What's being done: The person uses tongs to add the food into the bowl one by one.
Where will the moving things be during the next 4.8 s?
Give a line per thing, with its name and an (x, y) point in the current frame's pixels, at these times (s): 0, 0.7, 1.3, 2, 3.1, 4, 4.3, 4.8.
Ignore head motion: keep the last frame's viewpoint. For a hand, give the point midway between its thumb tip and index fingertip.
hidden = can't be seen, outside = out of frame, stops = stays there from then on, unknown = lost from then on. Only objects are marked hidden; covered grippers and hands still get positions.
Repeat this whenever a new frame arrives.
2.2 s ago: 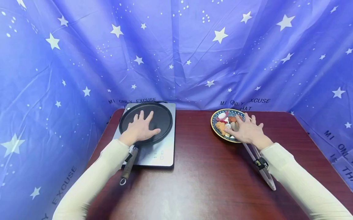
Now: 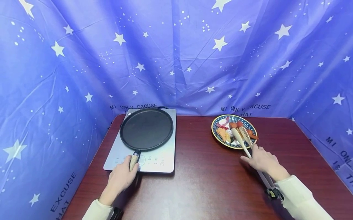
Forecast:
cream-tipped kitchen tongs: (253, 157) (253, 157) (254, 157) (260, 155) (274, 148) (269, 145) stops
right hand: (253, 155) (261, 163) (263, 166) (268, 162) (281, 153) stops

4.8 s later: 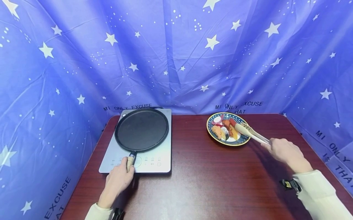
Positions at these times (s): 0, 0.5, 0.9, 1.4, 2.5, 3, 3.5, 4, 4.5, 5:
cream-tipped kitchen tongs: (264, 141) (260, 138) (254, 135) (253, 133) (259, 137) (260, 138) (260, 140) (261, 142) (260, 142) (256, 142)
red sausage: (235, 123) (235, 123) (232, 121) (231, 120) (233, 116) (232, 119) (233, 122) (233, 121) (232, 120) (228, 119)
right hand: (272, 147) (268, 143) (262, 140) (262, 137) (263, 140) (264, 142) (265, 146) (266, 148) (265, 147) (262, 148)

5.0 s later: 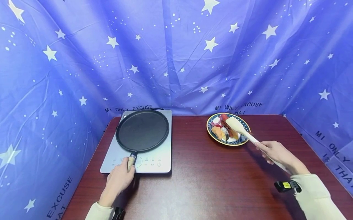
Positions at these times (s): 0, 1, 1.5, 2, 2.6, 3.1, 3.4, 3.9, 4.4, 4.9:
cream-tipped kitchen tongs: (255, 142) (244, 141) (231, 141) (215, 141) (194, 141) (184, 140) (181, 140) (177, 138) (173, 138) (171, 137)
red sausage: (227, 119) (214, 120) (200, 121) (183, 120) (163, 124) (154, 127) (152, 128) (149, 129) (146, 128) (144, 126)
right hand: (262, 148) (250, 147) (237, 147) (220, 146) (200, 146) (190, 146) (187, 145) (183, 144) (180, 143) (177, 141)

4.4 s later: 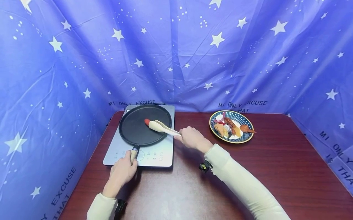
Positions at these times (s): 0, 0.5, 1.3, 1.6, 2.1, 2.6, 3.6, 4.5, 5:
cream-tipped kitchen tongs: (176, 134) (174, 133) (170, 131) (168, 130) (165, 129) (164, 128) (181, 124) (218, 129) (240, 136)
red sausage: (149, 123) (148, 122) (144, 120) (143, 119) (141, 118) (141, 116) (153, 111) (151, 113) (151, 113)
right hand: (183, 139) (180, 137) (175, 135) (174, 134) (171, 133) (169, 132) (188, 127) (226, 133) (248, 140)

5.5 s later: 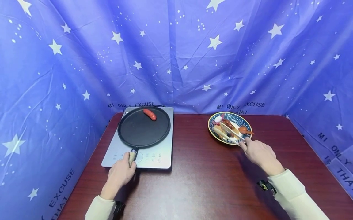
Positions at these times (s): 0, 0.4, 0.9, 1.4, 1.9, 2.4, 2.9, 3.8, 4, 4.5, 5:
cream-tipped kitchen tongs: (240, 140) (239, 141) (238, 140) (238, 140) (242, 142) (246, 141) (249, 139) (250, 138) (250, 138) (245, 136) (234, 134)
golden fried chicken piece: (218, 129) (218, 129) (218, 129) (218, 129) (218, 128) (222, 128) (224, 126) (225, 124) (225, 123) (218, 121) (208, 119)
right hand: (248, 143) (246, 144) (246, 146) (247, 145) (249, 146) (252, 145) (255, 144) (255, 142) (256, 142) (250, 141) (241, 137)

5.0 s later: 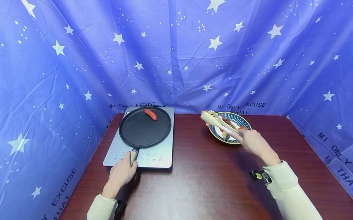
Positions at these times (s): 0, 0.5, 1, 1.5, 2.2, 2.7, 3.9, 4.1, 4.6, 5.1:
cream-tipped kitchen tongs: (234, 133) (221, 129) (202, 130) (187, 133) (178, 136) (173, 137) (168, 133) (167, 132) (165, 130) (163, 129)
golden fried chicken piece: (208, 119) (194, 115) (176, 118) (163, 124) (155, 130) (152, 131) (148, 128) (148, 128) (146, 126) (146, 125)
right hand: (241, 137) (228, 134) (209, 135) (194, 139) (184, 141) (180, 141) (174, 137) (173, 136) (171, 135) (169, 133)

